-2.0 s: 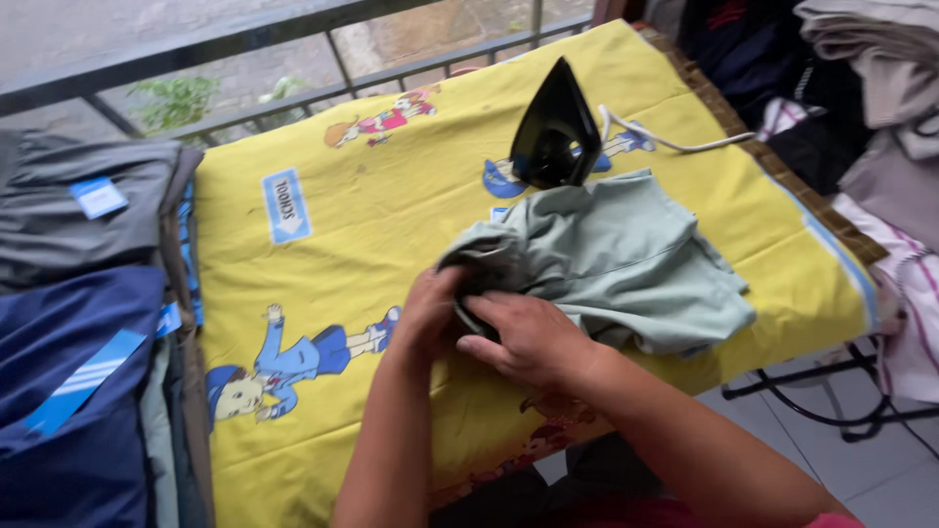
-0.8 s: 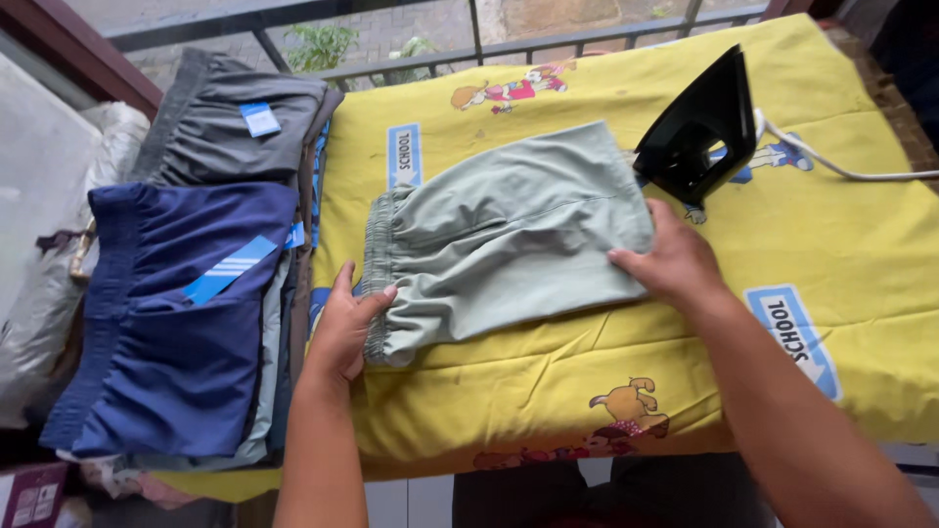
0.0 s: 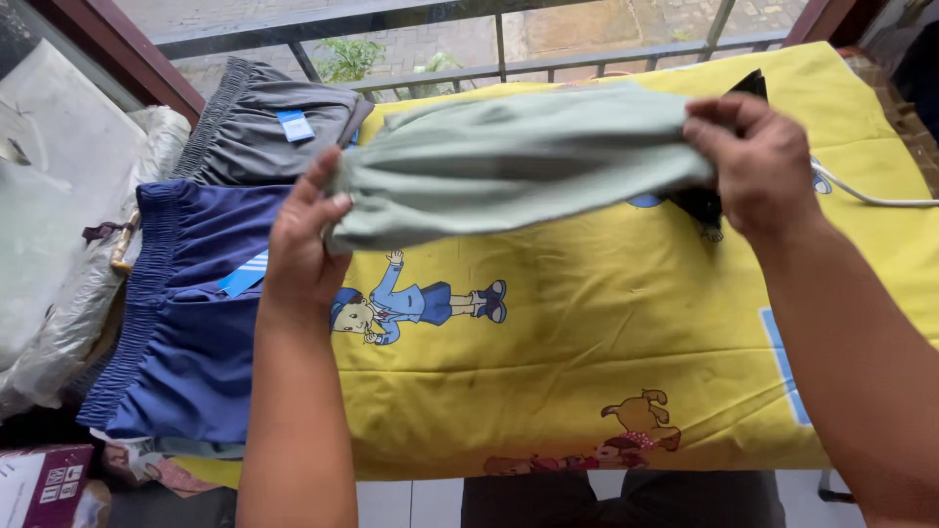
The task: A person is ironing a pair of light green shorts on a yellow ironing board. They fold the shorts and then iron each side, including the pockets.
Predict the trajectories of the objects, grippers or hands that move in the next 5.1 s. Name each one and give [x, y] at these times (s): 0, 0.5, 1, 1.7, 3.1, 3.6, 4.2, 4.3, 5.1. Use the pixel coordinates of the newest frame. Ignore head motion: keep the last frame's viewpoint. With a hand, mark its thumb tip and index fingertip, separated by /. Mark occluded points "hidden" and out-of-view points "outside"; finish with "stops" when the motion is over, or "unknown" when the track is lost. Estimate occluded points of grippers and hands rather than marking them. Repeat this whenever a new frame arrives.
light green shorts: [514, 161] [531, 256] [550, 245] [539, 249] [521, 152] [528, 245] [542, 266] [544, 263] [549, 247]
left hand: [349, 201]/[335, 150] [348, 337]/[380, 281] [395, 283]/[392, 273] [417, 266]/[388, 237] [346, 183]/[346, 126] [398, 308]/[398, 283] [501, 247]/[512, 226] [480, 204]/[501, 184] [443, 175]/[435, 177]
right hand: [686, 124]/[690, 108] [694, 283]/[668, 257] [716, 239]/[713, 238] [613, 239]/[641, 204] [713, 95]/[723, 76] [662, 294]/[658, 282] [710, 204]/[758, 182] [716, 188]/[771, 167] [634, 150]/[630, 143]

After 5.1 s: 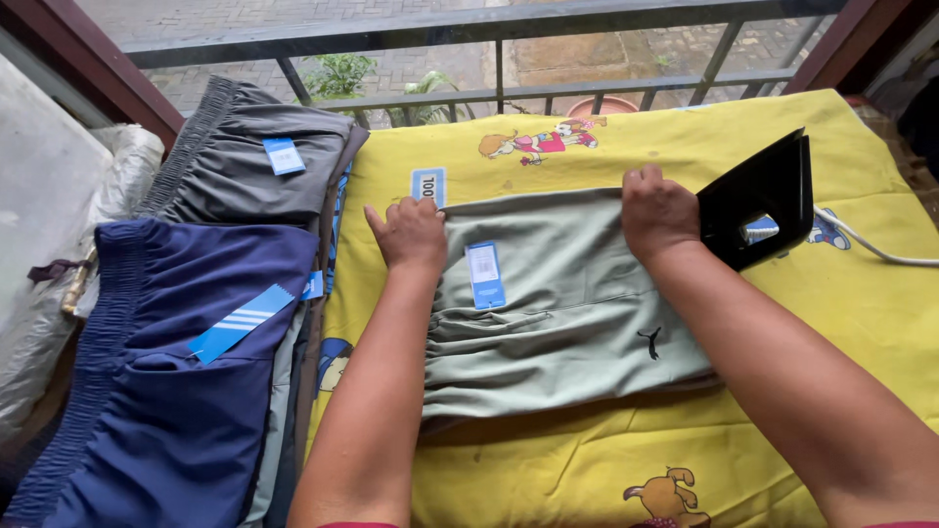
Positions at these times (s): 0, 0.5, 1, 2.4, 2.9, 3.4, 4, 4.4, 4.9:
black clothes iron: [759, 205] [759, 205] [759, 205] [666, 303] [683, 345] [632, 377] [574, 404] [503, 404] [469, 415]
left hand: [439, 215]/[430, 216] [523, 267]/[499, 225] [653, 343]/[616, 280] [608, 318]/[581, 274] [575, 345]/[554, 296] [524, 395]/[483, 323] [461, 385]/[407, 311] [390, 393]/[330, 339] [335, 453]/[274, 409]
right hand: [640, 197]/[636, 189] [589, 285]/[609, 242] [734, 272]/[783, 238] [633, 268]/[662, 279] [657, 337]/[670, 306] [621, 374]/[623, 337] [559, 402]/[561, 364] [482, 397]/[492, 356] [454, 410]/[462, 370]

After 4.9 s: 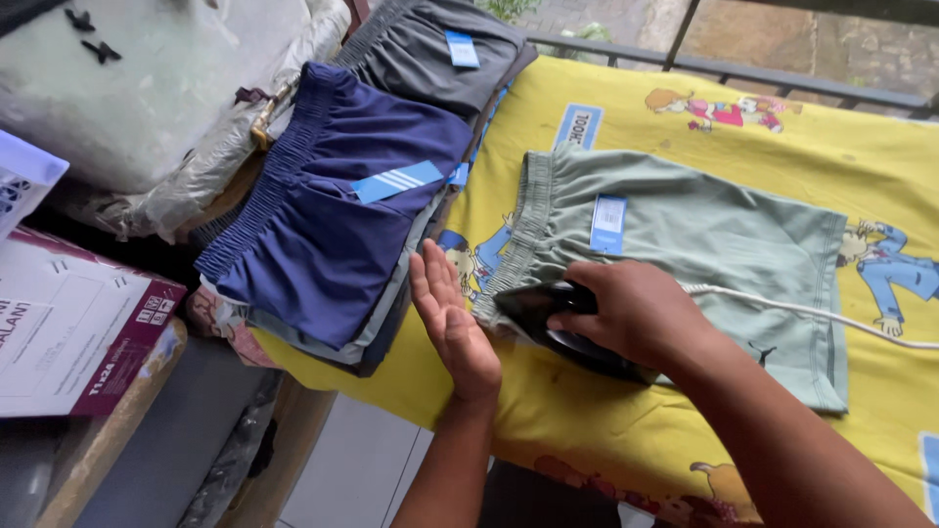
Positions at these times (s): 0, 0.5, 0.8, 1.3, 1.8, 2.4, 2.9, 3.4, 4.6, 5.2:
black clothes iron: [580, 326] [648, 330] [778, 359] [816, 259] [746, 209] [685, 192] [662, 199] [661, 214] [600, 195] [803, 288]
left hand: [452, 311]/[410, 257] [612, 334]/[574, 250] [614, 339]/[619, 277] [776, 365]/[736, 266] [786, 401]/[794, 329] [792, 412]/[797, 332] [806, 426]/[811, 345] [807, 423]/[813, 345] [778, 387]/[815, 320] [751, 330]/[752, 294]
right hand: [557, 323]/[573, 293] [628, 318]/[649, 301] [777, 339]/[814, 330] [814, 225]/[852, 219] [728, 187]/[766, 180] [665, 170]/[702, 173] [648, 188]/[688, 175] [653, 210]/[688, 199] [583, 189]/[612, 169] [792, 254]/[834, 258]

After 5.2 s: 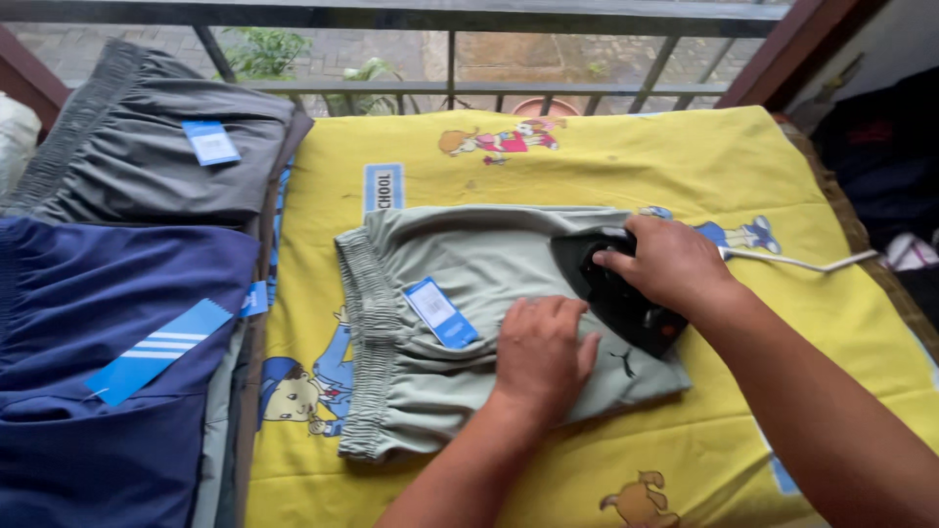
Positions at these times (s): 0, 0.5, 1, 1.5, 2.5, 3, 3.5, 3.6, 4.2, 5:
light green shorts: [506, 323] [506, 323] [512, 321] [478, 306] [513, 309] [514, 312] [510, 314] [522, 320] [516, 331] [498, 313]
black clothes iron: [619, 286] [673, 318] [725, 301] [606, 337] [613, 357] [565, 388] [484, 412] [478, 416] [613, 383] [604, 297]
left hand: [597, 341]/[586, 308] [591, 351]/[585, 312] [618, 329]/[616, 326] [445, 249]/[438, 244] [424, 426]/[432, 417] [377, 435]/[405, 415] [322, 443]/[356, 390] [329, 440]/[350, 384] [599, 422]/[577, 348] [494, 269]/[458, 213]
right hand: [601, 260]/[630, 251] [666, 285]/[698, 277] [714, 268]/[740, 263] [590, 318]/[610, 303] [598, 357]/[594, 328] [556, 399]/[544, 363] [476, 421]/[469, 385] [463, 422]/[457, 388] [597, 359]/[616, 339] [594, 247]/[615, 242]

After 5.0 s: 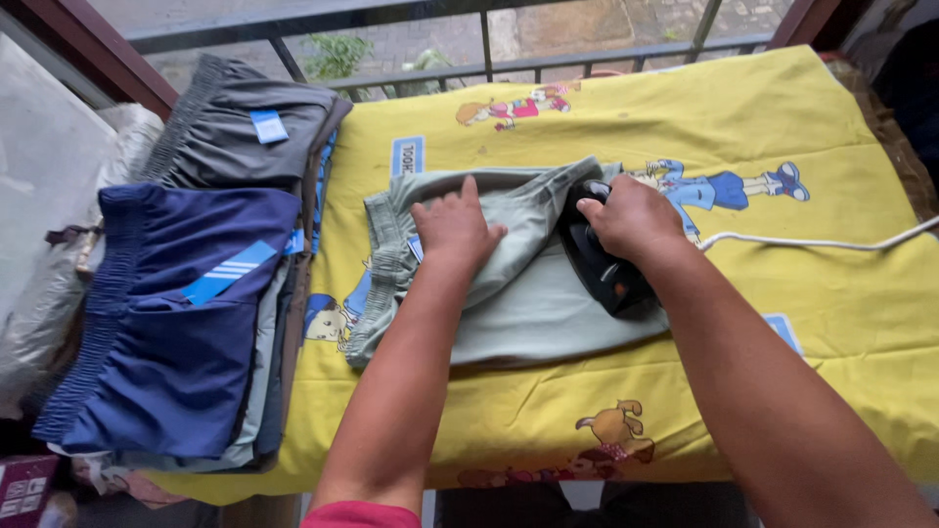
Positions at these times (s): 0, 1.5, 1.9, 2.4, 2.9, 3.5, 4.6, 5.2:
black clothes iron: [602, 249] [539, 223] [513, 210] [473, 203] [573, 186] [670, 134] [718, 151] [718, 151]
left hand: [502, 228]/[469, 178] [432, 216]/[423, 179] [444, 241]/[461, 222] [399, 242]/[391, 226] [392, 235]/[386, 221] [452, 228]/[434, 259] [459, 248]/[477, 198] [509, 270]/[493, 220]
right hand: [587, 200]/[615, 196] [515, 219]/[527, 199] [487, 204]/[503, 185] [435, 194]/[453, 176] [549, 179]/[571, 162] [686, 109]/[696, 120] [648, 215]/[650, 187] [624, 388]/[622, 358]

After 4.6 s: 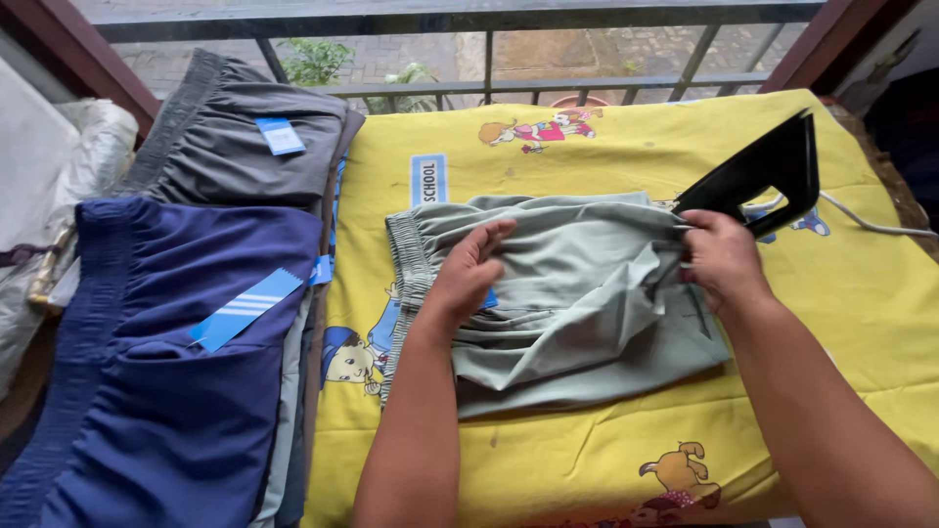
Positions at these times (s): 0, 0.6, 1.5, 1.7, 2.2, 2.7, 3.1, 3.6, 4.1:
light green shorts: [550, 305] [543, 303] [543, 298] [545, 300] [545, 300] [545, 300] [545, 300] [554, 305] [556, 231]
left hand: [495, 274]/[514, 221] [549, 298]/[527, 243] [603, 328]/[608, 310] [577, 354]/[550, 269] [584, 373]/[552, 272] [607, 388]/[591, 288] [492, 249]/[492, 208] [414, 224]/[426, 217] [421, 210]/[422, 211]
right hand: [682, 243]/[680, 215] [676, 423]/[667, 390] [586, 275]/[600, 233] [583, 316]/[623, 260] [598, 318]/[641, 267] [655, 317]/[693, 271] [629, 241]/[624, 205] [623, 211]/[620, 219] [688, 201]/[679, 205]

